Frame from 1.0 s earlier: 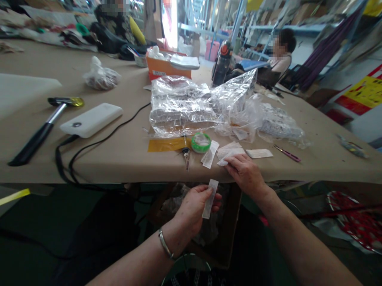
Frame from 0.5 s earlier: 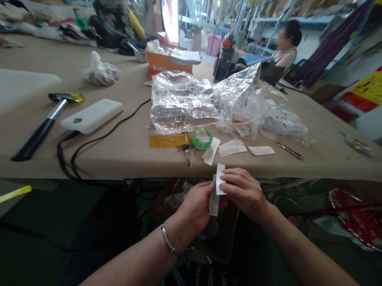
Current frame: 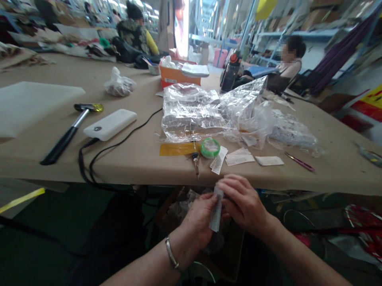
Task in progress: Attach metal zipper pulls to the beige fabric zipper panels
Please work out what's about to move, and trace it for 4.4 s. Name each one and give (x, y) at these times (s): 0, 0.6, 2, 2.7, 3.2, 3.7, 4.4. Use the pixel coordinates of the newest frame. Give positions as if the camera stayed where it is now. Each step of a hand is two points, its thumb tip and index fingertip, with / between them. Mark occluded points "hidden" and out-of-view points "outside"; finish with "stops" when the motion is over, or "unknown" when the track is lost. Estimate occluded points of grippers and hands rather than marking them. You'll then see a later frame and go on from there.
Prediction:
white printed care label: (217, 210) (213, 212) (216, 211) (222, 234) (216, 227) (214, 229) (210, 218)
white printed care label: (270, 160) (270, 157) (216, 229) hidden hidden hidden hidden
left hand: (222, 197)/(223, 196) (219, 201)/(219, 201) (220, 200)/(221, 201) (232, 222)/(236, 232) (226, 218)/(227, 223) (221, 213)/(224, 215) (216, 205)/(219, 205)
right hand: (221, 198)/(216, 184) (257, 158)/(255, 159) (220, 228)/(213, 221) (229, 224)/(219, 216) (223, 213)/(217, 200) (220, 217)/(217, 192) (209, 245)/(215, 204)

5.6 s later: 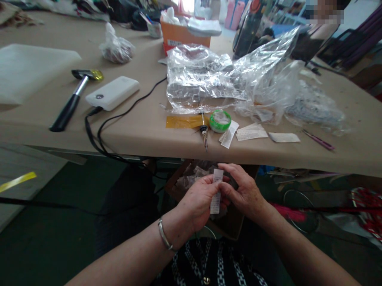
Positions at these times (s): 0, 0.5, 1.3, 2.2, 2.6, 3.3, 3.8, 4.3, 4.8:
white printed care label: (216, 191) (216, 188) (206, 159) (205, 156) hidden hidden hidden hidden hidden
white printed care label: (229, 134) (229, 134) (229, 134) (229, 134) (227, 136) (222, 167) (223, 175) (228, 175) (225, 178)
white printed care label: hidden hidden hidden hidden (252, 129) (252, 129) (252, 141) (231, 182) hidden
left hand: (230, 183)/(229, 182) (227, 180)/(225, 188) (205, 156)/(207, 160) (203, 152)/(205, 157) (196, 162)/(198, 158) (229, 161)/(229, 162) (228, 165)/(232, 167) (236, 167)/(237, 169) (232, 168)/(235, 169)
right hand: (221, 183)/(219, 165) (221, 171)/(223, 175) (209, 157)/(210, 160) (209, 154)/(208, 156) (228, 151)/(226, 142) (232, 176)/(226, 167) (250, 152)/(243, 148) (234, 188)/(227, 191) (268, 151)/(278, 135)

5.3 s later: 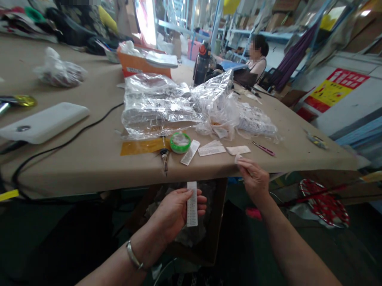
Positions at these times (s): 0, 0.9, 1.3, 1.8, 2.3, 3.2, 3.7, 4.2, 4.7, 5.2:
white printed care label: (192, 203) (185, 207) (184, 211) (188, 224) (183, 221) (177, 221) (173, 229) (169, 224) (163, 221) (163, 189)
white printed care label: (239, 160) (188, 214) hidden hidden hidden hidden hidden hidden hidden hidden
left hand: (197, 192)/(200, 193) (190, 195)/(193, 196) (188, 195)/(195, 197) (197, 207)/(201, 211) (193, 204)/(196, 212) (189, 201)/(191, 210) (193, 212)/(191, 221) (184, 205)/(185, 214) (179, 202)/(181, 211) (164, 186)/(167, 188)
right hand: (238, 169)/(233, 166) (192, 219)/(185, 223) (198, 209)/(195, 195) (195, 212)/(188, 205) (193, 207)/(189, 192) (187, 199)/(190, 202) (184, 220)/(178, 210) (180, 205)/(180, 200) (174, 198)/(177, 201) (169, 185)/(171, 188)

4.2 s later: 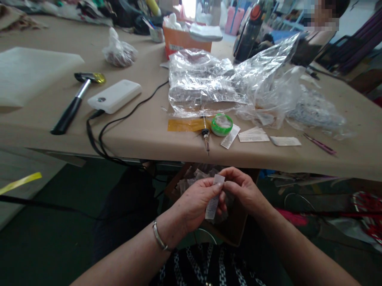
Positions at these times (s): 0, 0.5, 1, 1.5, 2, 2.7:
white printed care label: (215, 197) (210, 194) (208, 165) (208, 162) (208, 159) hidden
left hand: (227, 184)/(226, 192) (221, 180)/(222, 189) (207, 163)/(208, 166) (206, 158)/(208, 163) (206, 156)/(208, 162) (212, 173)/(214, 177)
right hand: (222, 184)/(220, 179) (217, 176)/(218, 179) (212, 163)/(212, 166) (211, 158)/(211, 162) (210, 157)/(210, 160) (234, 153)/(228, 150)

